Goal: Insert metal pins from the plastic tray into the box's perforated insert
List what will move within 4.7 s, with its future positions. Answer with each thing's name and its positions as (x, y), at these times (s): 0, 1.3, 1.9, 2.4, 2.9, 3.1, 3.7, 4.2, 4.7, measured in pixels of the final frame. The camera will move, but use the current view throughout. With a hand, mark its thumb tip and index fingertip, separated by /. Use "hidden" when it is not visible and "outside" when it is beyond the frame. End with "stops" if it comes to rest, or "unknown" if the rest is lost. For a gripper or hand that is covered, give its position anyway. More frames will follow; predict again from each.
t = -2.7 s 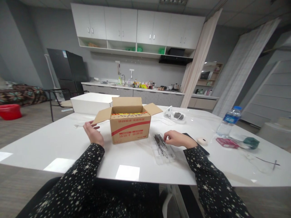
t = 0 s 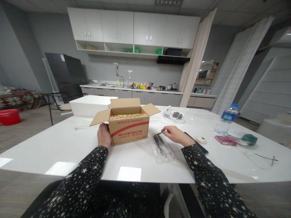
left hand: (104, 123)/(109, 128) (102, 122)/(106, 120) (100, 124)/(103, 123) (100, 126)/(101, 130) (115, 135)/(113, 140) (120, 130)/(120, 132) (131, 109)/(127, 115) (130, 110)/(127, 113) (127, 111)/(127, 114)
right hand: (163, 132)/(161, 134) (160, 129)/(161, 133) (157, 133)/(158, 135) stops

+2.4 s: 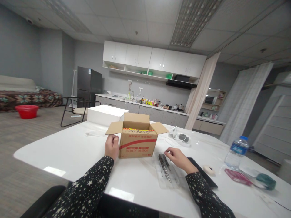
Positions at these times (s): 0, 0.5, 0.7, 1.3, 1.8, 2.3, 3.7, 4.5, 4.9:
open cardboard box with red print: (137, 139) (137, 139) (137, 139) (139, 140) (138, 140) (138, 141) (129, 139) stops
left hand: (117, 136)/(117, 140) (129, 147)/(127, 152) (135, 144)/(134, 145) (145, 126)/(140, 130) (144, 126)/(140, 128) (142, 127)/(140, 129) (134, 126)/(129, 130) (155, 135)/(153, 136) (158, 145)/(155, 142)

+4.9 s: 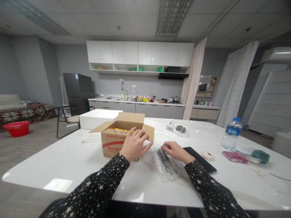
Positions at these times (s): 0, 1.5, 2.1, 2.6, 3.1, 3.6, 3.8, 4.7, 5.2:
open cardboard box with red print: (122, 139) (134, 139) (132, 138) (131, 138) stops
thin metal pin: (162, 147) (162, 143) (154, 140) (157, 138) (148, 129) (141, 130) (141, 129) (136, 130) (132, 131)
left hand: (151, 142)/(149, 139) (128, 145)/(128, 136) (124, 146)/(123, 134) (127, 150)/(126, 136) (128, 150)/(126, 136) (130, 147)/(127, 134) (135, 146)/(129, 134) (128, 144)/(128, 138) (128, 144)/(128, 138)
right hand: (162, 147)/(164, 152) (163, 138)/(162, 141) (160, 142)/(156, 140) (161, 133)/(158, 133) (147, 121)/(147, 120) (137, 123)/(138, 123) (138, 123)/(138, 123) (136, 122)/(135, 120) (132, 123)/(129, 120)

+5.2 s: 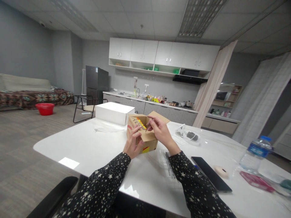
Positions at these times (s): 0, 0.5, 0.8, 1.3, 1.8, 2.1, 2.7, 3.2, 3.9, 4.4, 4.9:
right hand: (149, 120)/(146, 117) (146, 120)/(142, 118) (147, 120)/(143, 119) (147, 120)/(143, 120) stops

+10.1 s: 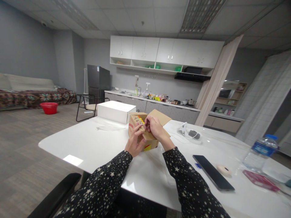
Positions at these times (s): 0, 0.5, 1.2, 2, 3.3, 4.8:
right hand: (147, 116)/(146, 124) (147, 117)/(146, 124) (146, 117)/(145, 125) (145, 118)/(143, 123) (145, 127)/(141, 125) (177, 138)/(176, 140)

